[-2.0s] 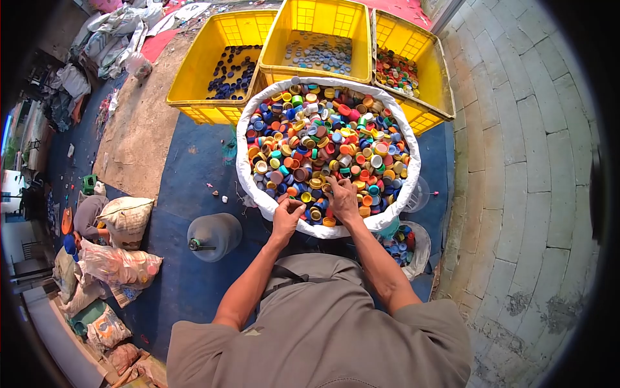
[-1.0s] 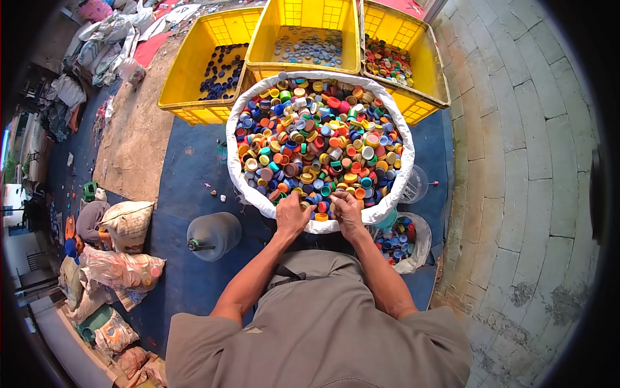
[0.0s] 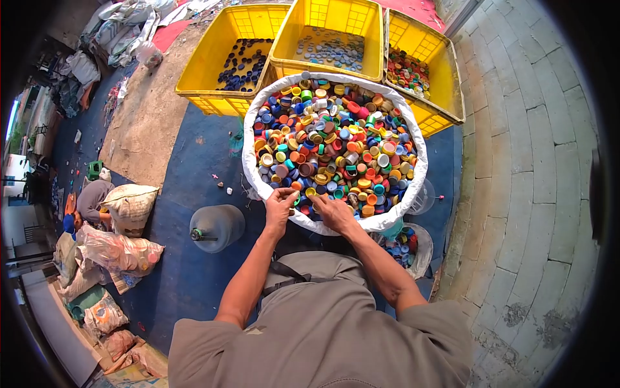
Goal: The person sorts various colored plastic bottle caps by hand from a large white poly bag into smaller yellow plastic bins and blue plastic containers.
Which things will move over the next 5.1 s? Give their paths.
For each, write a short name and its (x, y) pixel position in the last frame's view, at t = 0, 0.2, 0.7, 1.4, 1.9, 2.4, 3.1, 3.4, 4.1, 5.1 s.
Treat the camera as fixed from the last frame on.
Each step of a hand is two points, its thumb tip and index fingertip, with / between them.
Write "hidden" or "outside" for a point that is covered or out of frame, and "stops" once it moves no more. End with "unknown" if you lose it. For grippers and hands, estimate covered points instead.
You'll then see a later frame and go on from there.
bunch of gold bottle caps: (285, 200) hidden hidden hidden hidden (314, 186) (336, 190) hidden hidden hidden
bunch of gold bottle caps: (334, 207) (331, 206) (353, 214) (348, 213) (350, 212) (358, 205) (365, 202) hidden hidden hidden
left hand: (297, 193)/(293, 192) (319, 185)/(312, 179) (320, 180)/(321, 163) (320, 183)/(326, 169) (316, 179)/(316, 167) (315, 180)/(320, 176) (335, 178)/(344, 178) (400, 79)/(403, 95) (292, 173)/(298, 184) (302, 198)/(307, 204)
right hand: (321, 211)/(314, 196) (329, 210)/(336, 187) (343, 216)/(356, 196) (337, 214)/(349, 195) (339, 210)/(350, 194) (364, 197)/(354, 188) (374, 202)/(367, 190) (455, 135)/(450, 127) (372, 189)/(378, 185) (355, 157)/(367, 141)

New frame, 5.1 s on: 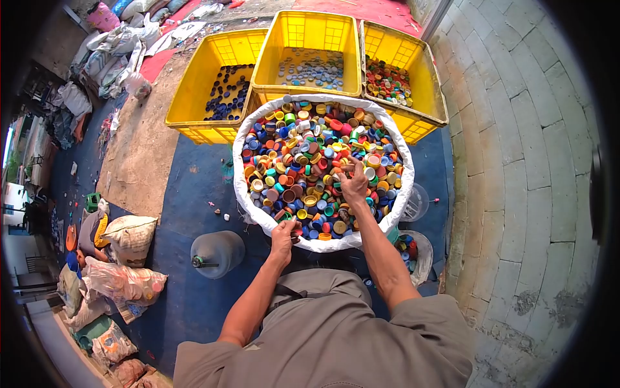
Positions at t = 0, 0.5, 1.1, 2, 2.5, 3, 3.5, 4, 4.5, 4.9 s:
bunch of orange bottle caps: (294, 231) hidden hidden (305, 226) (318, 198) (317, 202) (316, 205) (315, 208) (341, 204) hidden
bunch of orange bottle caps: hidden (369, 217) (371, 236) hidden hidden (377, 228) (373, 229) (367, 219) (365, 215) hidden
left hand: (293, 219)/(298, 224) (329, 177)/(326, 162) (338, 166)/(340, 154) (308, 210)/(313, 213) (335, 201)/(327, 188) (351, 190)/(352, 176) (348, 196)/(344, 186) (314, 198)/(321, 197) (342, 184)/(349, 189) (360, 108)/(372, 118)
right hand: (341, 174)/(350, 157) (378, 213)/(369, 202) (379, 225)/(372, 223) (349, 174)/(358, 166) (367, 178)/(368, 174) (382, 215)/(377, 214) (377, 215)/(373, 215) (370, 205)/(367, 204) (375, 206)/(367, 202) (435, 163)/(424, 145)

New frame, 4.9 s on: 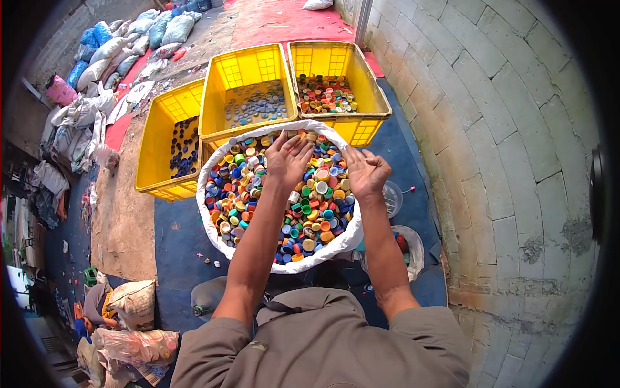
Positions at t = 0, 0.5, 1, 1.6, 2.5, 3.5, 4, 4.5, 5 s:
bunch of white bottle caps: hidden hidden hidden hidden hidden (289, 216) (272, 254) (268, 258) (262, 254)
bunch of white bottle caps: hidden hidden hidden (291, 198) (340, 245) (332, 226) (329, 217) (326, 209) (322, 201)
left hand: (281, 133)/(300, 137) (259, 231)/(263, 232) (257, 250)/(262, 249) (257, 253)/(260, 252) (314, 196)/(305, 194) (286, 216)/(285, 213) (270, 237)/(270, 241) (264, 240)/(264, 244) (261, 233)/(259, 236)
right hand: (369, 158)/(356, 144) (327, 219)/(327, 219) (295, 208)/(299, 189) (290, 204)/(298, 185) (350, 229)/(338, 232) (326, 213)/(329, 209) (312, 168)/(315, 159) (317, 173)/(312, 161) (321, 200)/(318, 193)

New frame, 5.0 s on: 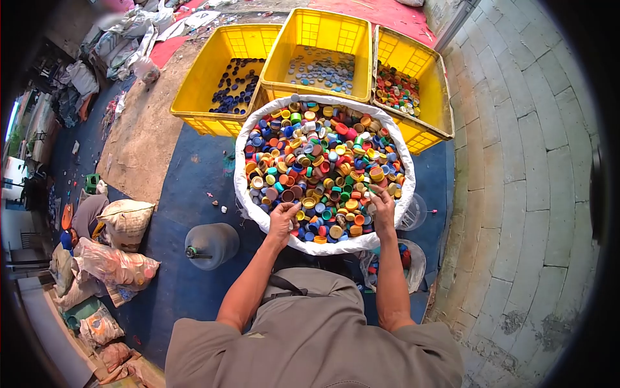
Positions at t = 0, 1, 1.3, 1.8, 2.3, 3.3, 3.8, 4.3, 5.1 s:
bunch of white bottle caps: (291, 226) (283, 201) (280, 193) (324, 213) hidden hidden hidden hidden hidden
bunch of white bottle caps: (371, 197) (323, 227) (332, 223) (356, 229) hidden hidden hidden hidden hidden
bunch of red bottle caps: hidden hidden hidden hidden hidden hidden hidden (322, 189) (338, 230)
left hand: (298, 205)/(295, 206) (259, 182)/(256, 174) (275, 180)/(288, 176) (324, 194)/(328, 202) (339, 117)/(346, 135) (275, 207)/(280, 213) (266, 215)/(270, 219) (286, 199)/(275, 193) (299, 181)/(292, 171)
right hand: (371, 195)/(369, 188) (328, 224)/(321, 212) (341, 224)/(332, 208) (365, 229)/(357, 217) (420, 182)/(417, 163) (327, 205)/(331, 202) (324, 171)/(334, 158) (322, 193)/(329, 178) (336, 228)/(338, 217)

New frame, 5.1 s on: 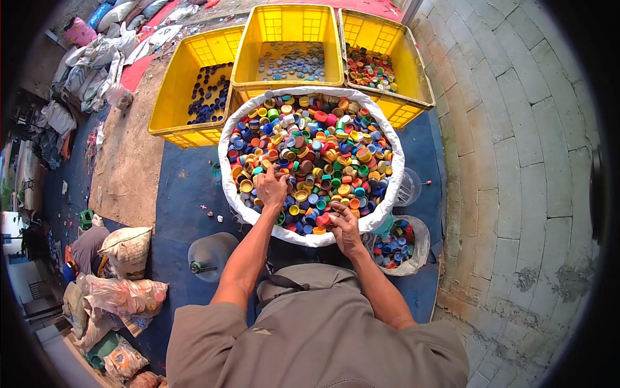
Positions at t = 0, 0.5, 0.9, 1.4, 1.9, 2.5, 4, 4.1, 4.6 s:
bunch of red bottle caps: (273, 205) (278, 208) (266, 229) (265, 235) (273, 220) (301, 211) hidden hidden hidden
bunch of red bottle caps: (334, 217) (325, 209) (319, 204) (311, 197) (303, 190) (326, 203) hidden hidden hidden
left hand: (287, 176)/(278, 167) (274, 203)/(278, 201) (263, 214)/(271, 211) (263, 218)/(268, 219) (270, 200)/(281, 198) (300, 194)/(310, 193) (285, 150)/(298, 151) (279, 170)/(288, 171) (280, 206)/(284, 207)
right hand: (332, 216)/(332, 205) (319, 198)/(319, 200) (293, 171)/(291, 153) (292, 170)/(287, 148) (285, 193)/(295, 170) (312, 206)/(318, 184) (385, 195)/(384, 180) (373, 202)/(373, 189) (342, 193)/(346, 181)

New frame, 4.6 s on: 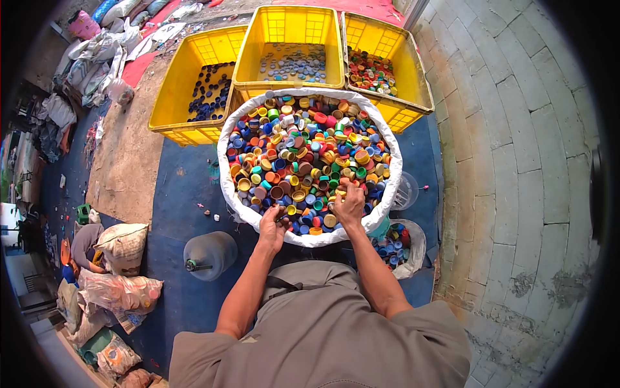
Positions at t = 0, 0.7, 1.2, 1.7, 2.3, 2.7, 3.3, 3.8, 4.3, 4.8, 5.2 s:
bunch of green bottle caps: hidden hidden hidden hidden (302, 208) (301, 207) (314, 201) (325, 197) (304, 202) (302, 213) (343, 159)
bunch of green bottle caps: hidden hidden (365, 219) (364, 227) hidden hidden (371, 209) (356, 214) (345, 214) (329, 216) (366, 172)
left hand: (277, 205)/(281, 206) (295, 206)/(296, 208) (335, 184)/(332, 166) (340, 183)/(338, 164) (301, 193)/(305, 198) (314, 204)/(311, 202) (325, 203)/(327, 190) (329, 201)/(323, 185) (303, 190)/(311, 191) (295, 203)/(306, 201) (334, 143)/(349, 148)
right hand: (339, 195)/(343, 182) (339, 190)/(345, 173) (369, 221)/(367, 209) (372, 225)/(368, 216) (365, 172)/(375, 168) (362, 171)/(372, 165) (363, 204)/(369, 200) (358, 214)/(362, 208) (347, 209)/(342, 201) (338, 219)/(330, 205) (381, 178)/(370, 162)

